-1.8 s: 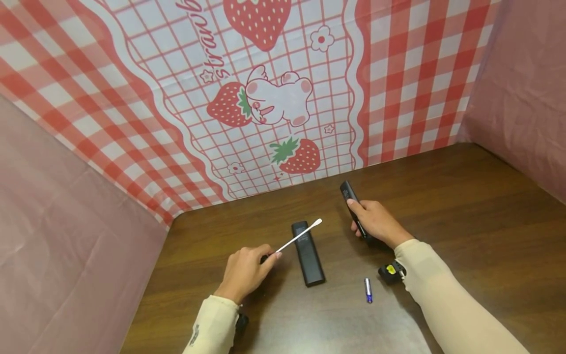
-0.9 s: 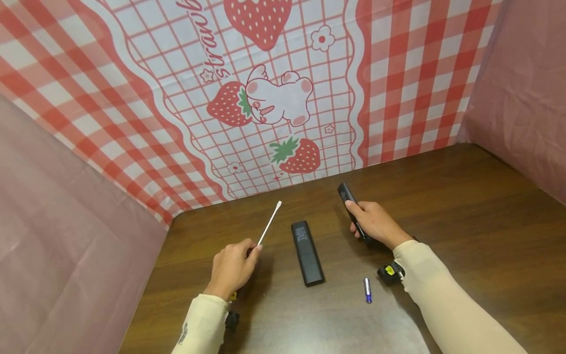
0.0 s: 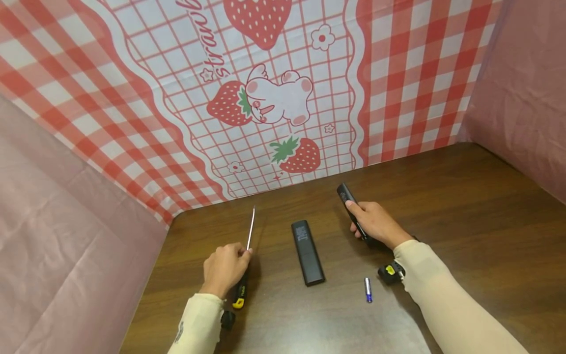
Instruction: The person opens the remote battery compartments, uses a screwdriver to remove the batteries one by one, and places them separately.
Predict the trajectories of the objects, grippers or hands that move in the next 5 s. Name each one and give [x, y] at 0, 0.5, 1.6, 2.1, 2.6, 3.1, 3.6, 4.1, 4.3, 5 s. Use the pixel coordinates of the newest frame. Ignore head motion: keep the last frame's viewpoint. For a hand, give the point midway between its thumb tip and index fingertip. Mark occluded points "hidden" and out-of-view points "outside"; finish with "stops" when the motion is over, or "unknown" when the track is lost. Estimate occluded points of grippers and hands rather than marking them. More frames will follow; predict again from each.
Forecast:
black remote control: [353, 213] [355, 218] [357, 228] [357, 232] stops
left hand: [256, 253] [254, 258] [254, 261] [254, 257] [253, 252] [260, 249] [280, 247] [302, 252] [307, 254] [311, 257]
right hand: [353, 210] [354, 209] [355, 219] [356, 222] [358, 220] [357, 213] [343, 219] [337, 222] stops

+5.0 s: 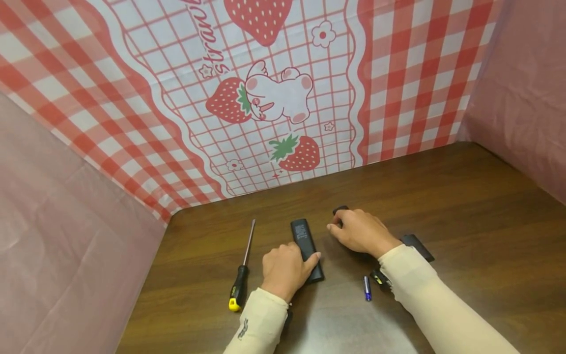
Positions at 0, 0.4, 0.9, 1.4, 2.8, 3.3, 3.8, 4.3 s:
black remote control: [307, 251] [307, 250] [307, 251] [304, 248] [313, 228] [317, 233] stops
black battery cover: [314, 271] [315, 272] [313, 273] hidden [305, 246] [313, 258] stops
left hand: [310, 256] [313, 258] [313, 260] [308, 257] [314, 242] [316, 239] [323, 239] [325, 240]
right hand: [336, 224] [334, 226] [332, 229] [330, 230] [318, 214] stops

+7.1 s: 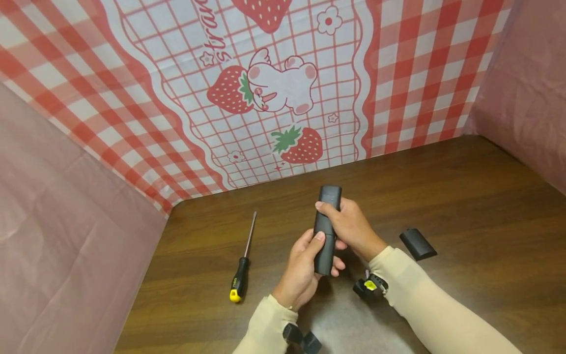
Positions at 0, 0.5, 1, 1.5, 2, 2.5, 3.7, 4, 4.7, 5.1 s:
black battery cover: [325, 255] [322, 256] [323, 256] [322, 257] [324, 253] [324, 250] [319, 243] stops

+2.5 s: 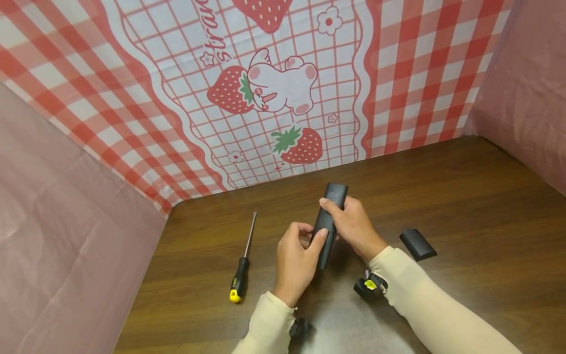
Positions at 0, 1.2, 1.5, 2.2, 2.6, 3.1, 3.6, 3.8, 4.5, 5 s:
black battery cover: [324, 250] [319, 243] [319, 244] [318, 245] [317, 245] [316, 246] [311, 247] [311, 249] [319, 273] [326, 289]
left hand: [324, 228] [329, 234] [328, 235] [328, 235] [327, 235] [325, 236] [321, 236] [321, 238] [334, 259] [342, 278]

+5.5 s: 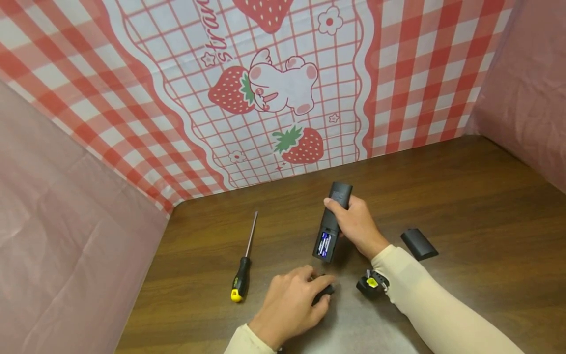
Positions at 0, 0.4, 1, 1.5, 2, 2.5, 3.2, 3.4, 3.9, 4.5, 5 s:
left hand: [336, 286] [335, 289] [335, 290] [333, 289] [334, 290] [333, 290] [314, 272] [306, 268] [282, 264] [261, 263] [250, 267]

